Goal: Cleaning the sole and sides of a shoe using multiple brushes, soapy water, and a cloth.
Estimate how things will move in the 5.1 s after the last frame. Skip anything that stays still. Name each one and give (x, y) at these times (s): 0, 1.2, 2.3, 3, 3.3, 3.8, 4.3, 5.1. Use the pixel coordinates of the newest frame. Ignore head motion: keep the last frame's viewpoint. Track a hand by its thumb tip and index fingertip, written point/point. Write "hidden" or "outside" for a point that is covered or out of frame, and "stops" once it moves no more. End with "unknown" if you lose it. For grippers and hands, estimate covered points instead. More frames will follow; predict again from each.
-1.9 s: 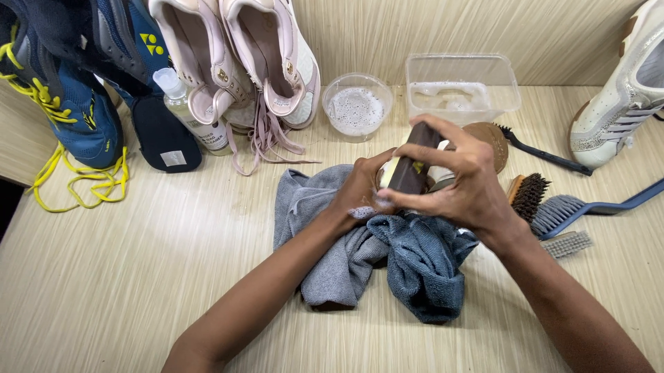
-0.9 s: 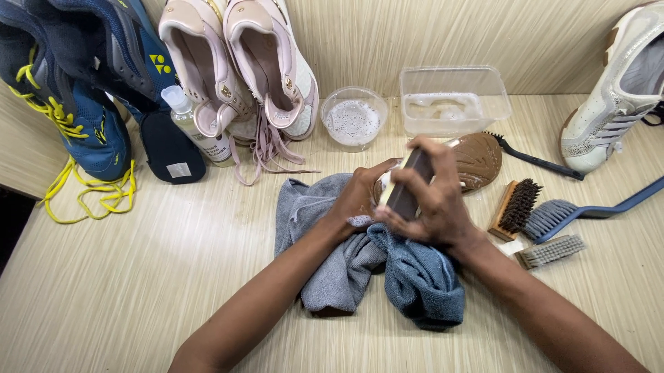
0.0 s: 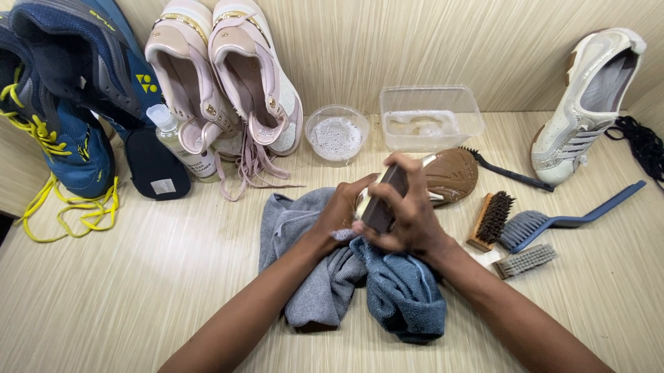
dark block brush with pale bristles: (383, 198) (385, 204) (380, 203) (383, 196) (379, 200) (393, 180) (386, 188) (388, 191)
left hand: (386, 231)/(390, 192) (383, 225)/(387, 193) (388, 223)/(391, 195) (387, 230)/(385, 200) (382, 228)/(387, 201) (385, 217)/(385, 206) (382, 231)/(383, 210) (383, 227)/(387, 196)
right hand: (351, 225)/(370, 193) (363, 229)/(374, 197) (361, 224)/(367, 198) (360, 212)/(372, 192) (353, 218)/(368, 196) (364, 191)/(382, 177) (360, 204)/(373, 184) (363, 206)/(371, 188)

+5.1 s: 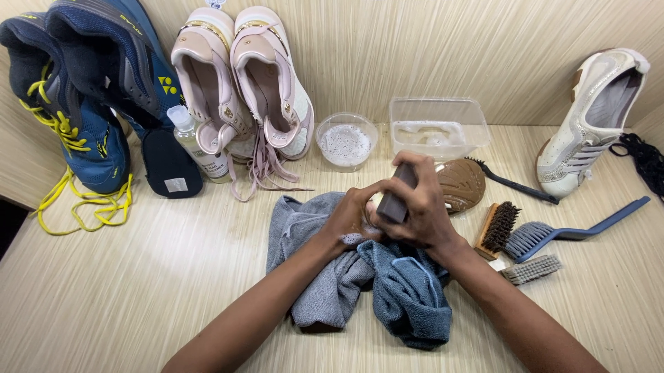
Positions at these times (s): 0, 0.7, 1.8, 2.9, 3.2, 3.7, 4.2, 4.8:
white sneaker with brown sole: (446, 189) (436, 191) (432, 193) (429, 194) (436, 193) (433, 191) (440, 192) (427, 196)
dark block brush with pale bristles: (396, 194) (384, 208) (383, 217) (375, 224) (381, 217) (382, 218) (389, 213) (371, 232)
right hand: (371, 208)/(379, 190) (362, 223)/(372, 206) (358, 235)/(365, 218) (358, 249)/(359, 224) (361, 241)/(367, 217) (360, 236)/(368, 219) (368, 229)/(377, 213) (356, 258)/(359, 233)

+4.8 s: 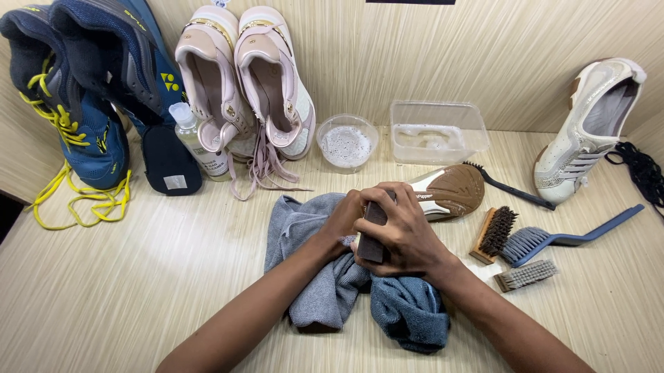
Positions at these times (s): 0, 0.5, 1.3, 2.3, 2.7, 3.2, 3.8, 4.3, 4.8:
white sneaker with brown sole: (428, 196) (432, 196) (435, 194) (453, 188) (432, 198) (436, 194) (433, 194) (444, 190) (448, 192)
dark block brush with pale bristles: (372, 230) (379, 216) (383, 218) (401, 187) (381, 223) (382, 213) (380, 219) (389, 202) (395, 192)
left hand: (391, 225)/(394, 200) (379, 232)/(389, 207) (381, 238)/(392, 210) (384, 230)/(399, 198) (378, 231)/(385, 211) (385, 224)/(393, 214) (379, 226)/(388, 205) (389, 232)/(394, 209) (386, 231)/(392, 210)
right hand: (356, 256)/(361, 231) (355, 231)/(366, 217) (359, 232)/(370, 218) (376, 197)/(391, 187) (359, 239)/(368, 225) (360, 228)/(371, 213) (358, 236)/(369, 222) (366, 218)/(378, 201) (369, 205)/(385, 190)

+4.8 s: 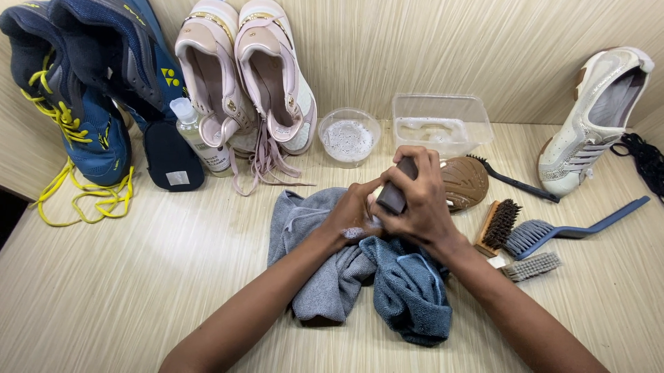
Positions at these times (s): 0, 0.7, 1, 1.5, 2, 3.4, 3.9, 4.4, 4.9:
white sneaker with brown sole: (450, 185) (423, 192) (421, 189) (422, 189) (442, 183) (438, 186) (428, 195) (455, 182) (430, 188)
dark block brush with pale bristles: (396, 186) (428, 113) (416, 122) (433, 106) (374, 194) (382, 211) (404, 186) (398, 192) (377, 221)
left hand: (388, 226)/(394, 205) (394, 224)/(403, 185) (393, 223)/(404, 182) (394, 225)/(404, 182) (392, 223)/(400, 191) (393, 218)/(392, 205) (386, 225)/(392, 202) (390, 223)/(399, 202) (390, 224)/(400, 202)
right hand: (371, 200)/(387, 185) (418, 122)/(441, 108) (407, 131)/(436, 114) (416, 117)/(447, 97) (360, 225)/(356, 186) (353, 238)/(366, 220) (383, 193)/(395, 183) (374, 210)/(383, 197) (355, 254)/(359, 236)

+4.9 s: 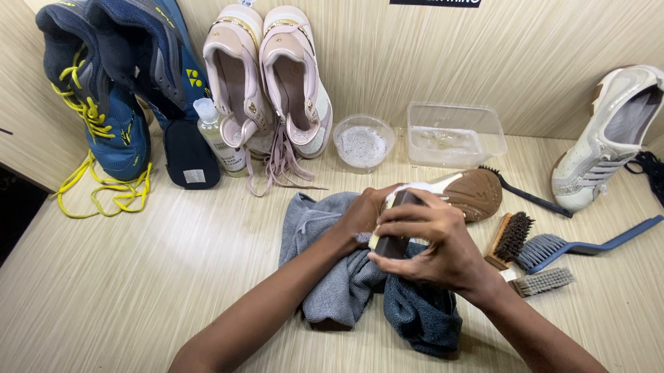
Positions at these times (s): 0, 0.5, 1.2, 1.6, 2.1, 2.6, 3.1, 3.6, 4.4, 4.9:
white sneaker with brown sole: (446, 195) (481, 190) (471, 192) (428, 206) (435, 194) (438, 194) (421, 191) (454, 184) (437, 203) (443, 204)
dark block brush with pale bristles: (394, 225) (424, 194) (411, 209) (444, 178) (470, 201) (473, 225) stops
dark blue cloth: (421, 308) (421, 308) (421, 308) (421, 308) (421, 308) (419, 293) (412, 224) (414, 238) (419, 254) (431, 245)
left hand: (404, 229)/(415, 208) (410, 228)/(411, 211) (405, 228)/(411, 209) (404, 232)/(414, 205) (406, 226)/(420, 187) (418, 223)/(418, 183) (407, 227)/(418, 196) (400, 224)/(407, 202) (413, 227)/(428, 201) (404, 208)/(429, 188)
right hand: (370, 256)/(376, 239) (388, 215)/(400, 198) (385, 232)/(391, 215) (408, 187)/(419, 177) (447, 196)/(443, 199) (395, 291)/(403, 254) (432, 173)/(441, 172) (414, 196)/(419, 198) (436, 198)/(439, 176) (386, 252)/(367, 228)

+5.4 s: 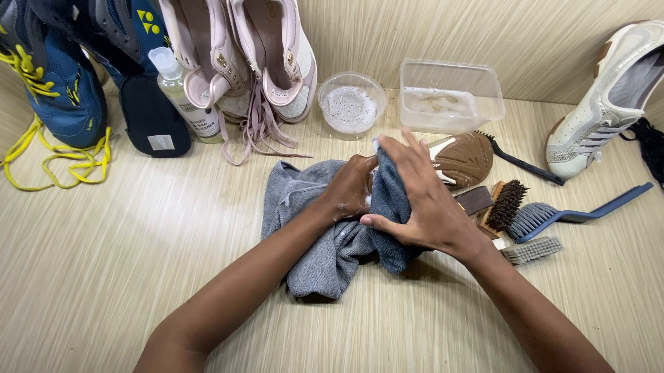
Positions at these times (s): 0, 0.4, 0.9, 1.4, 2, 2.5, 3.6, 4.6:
white sneaker with brown sole: (444, 164) (428, 159) (435, 160) (424, 151) (424, 151) (415, 152) (403, 162) (429, 167)
dark blue cloth: (390, 212) (391, 224) (398, 208) (393, 235) (403, 238) stops
wooden brush with dark bristles: (502, 207) (502, 207) (502, 207) (502, 207) (499, 205) (493, 141) (409, 126) (387, 154)
left hand: (396, 205)/(398, 166) (400, 176)/(406, 144) (395, 206)/(407, 144) (407, 188)/(404, 138) (403, 185)/(401, 137) (401, 187)/(397, 137) (398, 193)/(404, 140) (399, 191)/(397, 178)
right hand: (359, 222)/(376, 141) (387, 224)/(352, 195) (404, 181)/(396, 155) (391, 237)/(349, 242) (483, 218)/(487, 193) (483, 144)/(507, 122) (392, 136)/(405, 114) (376, 182)/(393, 157)

